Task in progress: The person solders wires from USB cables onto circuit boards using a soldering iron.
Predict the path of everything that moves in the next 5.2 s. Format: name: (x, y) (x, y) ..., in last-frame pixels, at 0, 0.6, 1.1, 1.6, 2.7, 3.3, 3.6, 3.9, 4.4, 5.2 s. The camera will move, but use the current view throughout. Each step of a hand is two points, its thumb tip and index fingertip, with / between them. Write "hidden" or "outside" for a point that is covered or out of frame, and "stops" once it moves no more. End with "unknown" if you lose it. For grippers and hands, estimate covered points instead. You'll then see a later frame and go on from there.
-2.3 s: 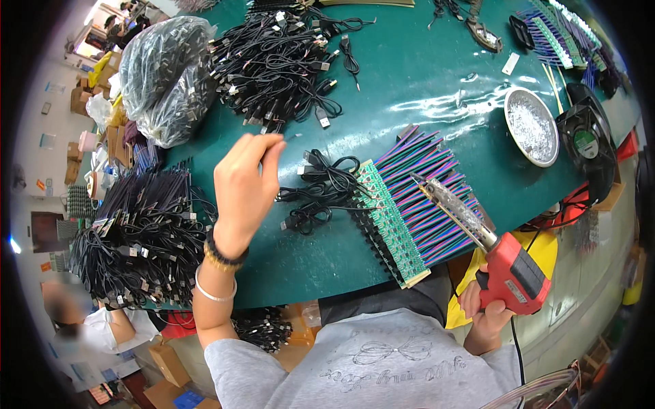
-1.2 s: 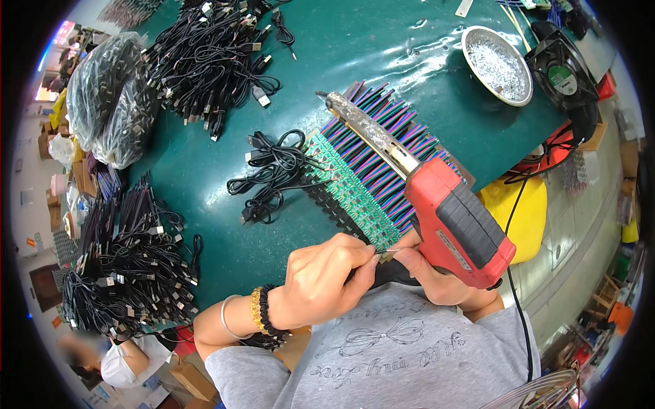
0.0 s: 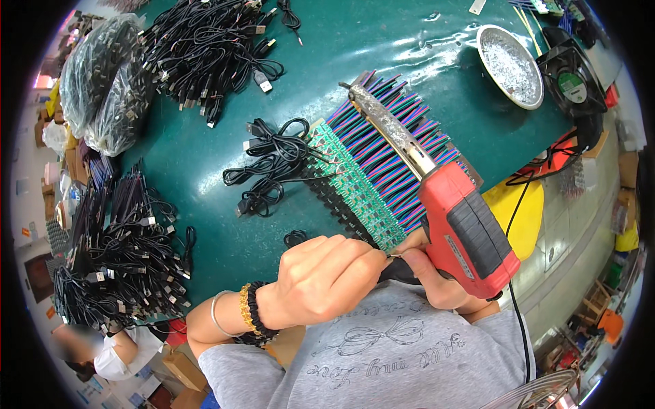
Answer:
red soldering gun: (448, 199) (526, 240) (492, 254) (493, 253) (485, 258) (490, 233) (497, 223) (496, 222) (489, 193) (472, 174)
coiled black USB cable: (299, 242) (247, 203) (244, 200) (242, 201) (253, 205) (251, 206) (268, 214) stops
coiled black USB cable: hidden hidden hidden hidden hidden hidden hidden (249, 46) (206, 115) (320, 241)
left hand: (371, 261)/(374, 255) (337, 184)/(327, 183) (334, 184)/(326, 181) (333, 186)/(326, 182) (341, 189)/(332, 185) (345, 188)/(335, 186) (265, 89)/(249, 86) (273, 60)/(252, 51) (209, 128)/(209, 114) (391, 264)/(389, 254)
right hand: (398, 261)/(395, 249) (503, 314)/(480, 239) (473, 296)/(470, 290) (473, 288)/(472, 285) (469, 300)/(468, 300) (486, 291)/(463, 249) (499, 284)/(472, 224) (496, 278)/(471, 222) (480, 244)/(467, 201) (426, 225)/(446, 180)

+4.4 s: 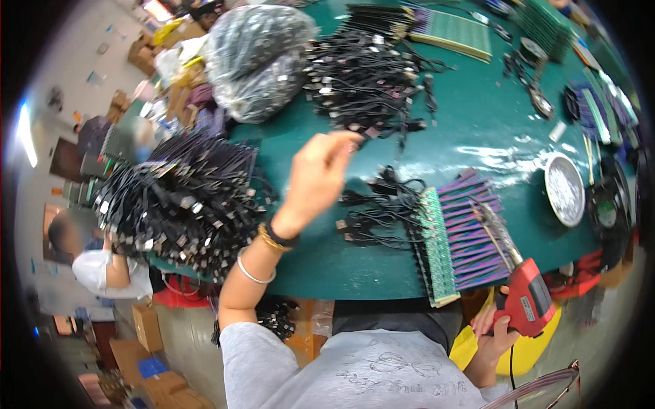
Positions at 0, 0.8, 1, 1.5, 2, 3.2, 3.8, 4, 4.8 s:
red soldering gun: (522, 281) (514, 265) (512, 275) (491, 266) (496, 278) (506, 339) (510, 339) (500, 344) (501, 344)
coiled black USB cable: (356, 141) (393, 274) (368, 272) (379, 272) hidden (358, 233) (350, 221) stops
left hand: (354, 152)/(358, 142) (438, 309)/(441, 300) (430, 293)/(428, 291) (434, 297)/(433, 295) (435, 268)/(426, 269) (427, 243)/(419, 245) (425, 246)/(429, 242) stops
right hand: (503, 317)/(504, 285) (468, 294)/(494, 265) (460, 301)/(485, 270) (444, 303)/(449, 289) (460, 309)/(464, 296) (477, 367)/(479, 367) (491, 373)/(477, 358) (474, 371)/(476, 370) (476, 371)/(478, 375)

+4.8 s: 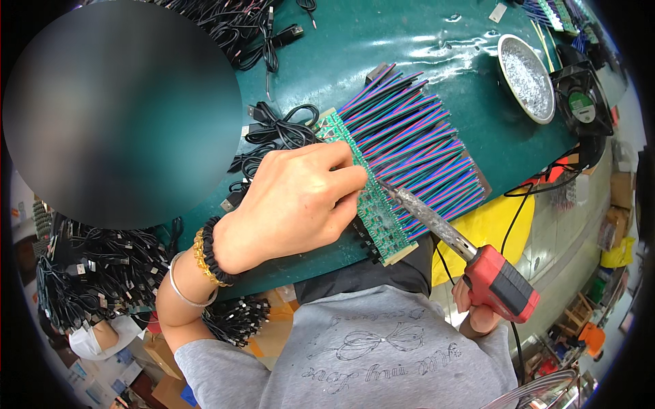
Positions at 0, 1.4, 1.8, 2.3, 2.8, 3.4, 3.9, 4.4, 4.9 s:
red soldering gun: (486, 270) (478, 139) (454, 144) (471, 152) (461, 158) (456, 162) (461, 156) (455, 161) (452, 177)
coiled black USB cable: hidden (289, 187) hidden hidden hidden hidden hidden (411, 239) (396, 233)
left hand: (346, 191)/(347, 188) (354, 86)/(361, 62) (390, 219)/(394, 217) (416, 222)/(411, 217) (409, 227)/(407, 223) (406, 226)/(406, 223) (407, 228)/(397, 228) (407, 231)/(395, 233) (401, 244)/(392, 245)
right hand: (467, 307)/(471, 310) (427, 191)/(442, 187) (410, 191)/(441, 164) (419, 202)/(452, 179) (417, 205)/(437, 191) (413, 209)/(427, 204) (410, 204)/(422, 200) (419, 203)/(422, 201) (416, 220)/(418, 224)

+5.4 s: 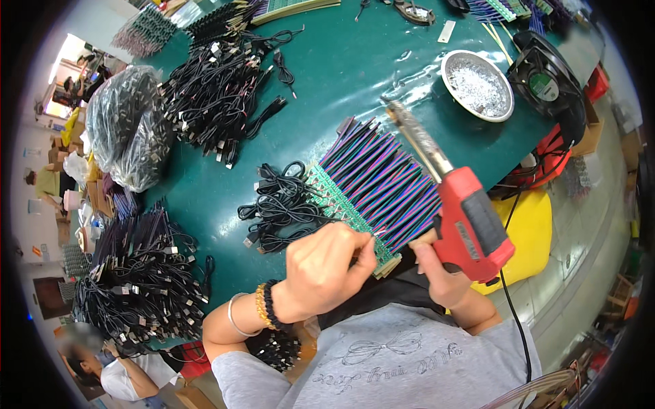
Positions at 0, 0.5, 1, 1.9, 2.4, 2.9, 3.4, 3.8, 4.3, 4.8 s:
red soldering gun: (463, 202) (488, 273) (483, 281) (487, 279) (489, 288) (487, 287) (473, 290) (481, 287) (494, 244) (494, 229)
coiled black USB cable: (360, 248) (334, 237) (341, 239) (341, 236) (339, 223) (345, 237) (346, 241) (346, 241) (321, 239) (296, 238)
left hand: (366, 244)/(361, 246) (338, 233)/(330, 231) (340, 231)/(333, 231) (338, 232)/(333, 231) (324, 230)/(342, 225) (323, 225)/(344, 223) (322, 227)/(340, 225) (322, 227)/(340, 225) (339, 251)/(333, 240) (239, 118)/(235, 107)
right hand: (418, 250)/(410, 247) (477, 320)/(466, 303) (472, 330)/(478, 327) (473, 317)/(482, 324) (480, 337)/(482, 335) (470, 328)/(475, 328) (465, 326)/(463, 317) (465, 327)/(476, 323) (496, 298)/(465, 242) (494, 276)/(471, 233)

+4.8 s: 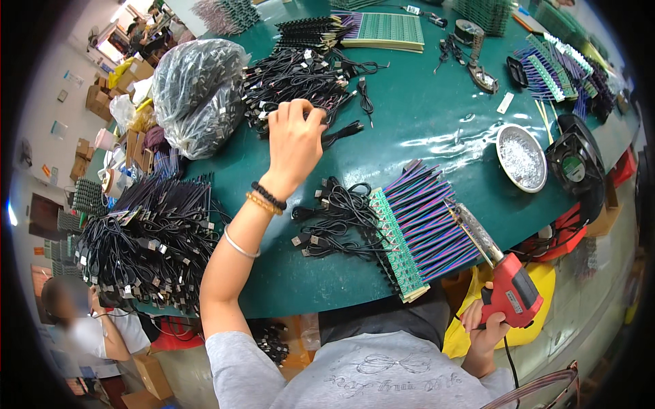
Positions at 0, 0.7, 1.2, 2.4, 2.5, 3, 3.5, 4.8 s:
red soldering gun: (508, 278) (502, 304) (498, 329) (484, 331) (483, 331) (484, 332) (483, 329) (496, 280)
coiled black USB cable: (309, 110) (373, 241) (381, 242) hidden hidden hidden hidden (388, 258)
left hand: (320, 125)/(321, 114) (377, 249)/(386, 245) (370, 249)/(392, 251) (380, 247)/(392, 250) (381, 246)/(393, 250) (381, 247)/(390, 251) (385, 249)/(390, 249) (389, 254)/(394, 250)
right hand: (500, 317)/(488, 279) (492, 346)/(483, 298) (477, 369)/(471, 350) (474, 353)/(472, 351) (473, 352)/(473, 350) (470, 355)/(469, 353) (471, 358)/(471, 358) (462, 309)/(471, 277)

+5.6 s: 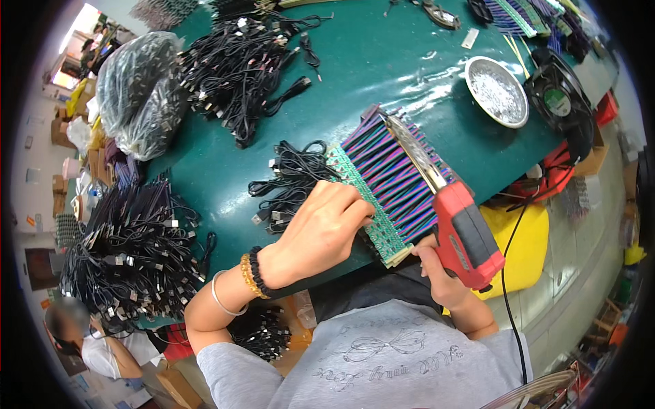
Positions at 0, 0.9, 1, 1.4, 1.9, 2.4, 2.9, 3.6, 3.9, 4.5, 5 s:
red soldering gun: (455, 213) (391, 211) (379, 209) (375, 210) (377, 199) (473, 224) (496, 295) (485, 299) (485, 299) (485, 299) (492, 299)
coiled black USB cable: (360, 227) (305, 240) (305, 239) (309, 228) (313, 216) (280, 225) (292, 232) stops
left hand: (362, 222)/(371, 212) (378, 232)/(379, 214) (384, 242)/(383, 206) (381, 240)/(365, 208) (385, 222)/(378, 203) (363, 227)/(360, 223) (369, 232)/(366, 229) (369, 232)/(365, 226) stops
right hand: (415, 257)/(415, 257) (396, 238)/(422, 207) (398, 236)/(414, 204) (386, 235)/(400, 201) (385, 234)/(402, 192) (429, 271)/(438, 249) (474, 332)/(473, 333) (474, 331)/(473, 334) (471, 330)/(475, 333) (475, 333)/(487, 339) (470, 330)/(481, 337)

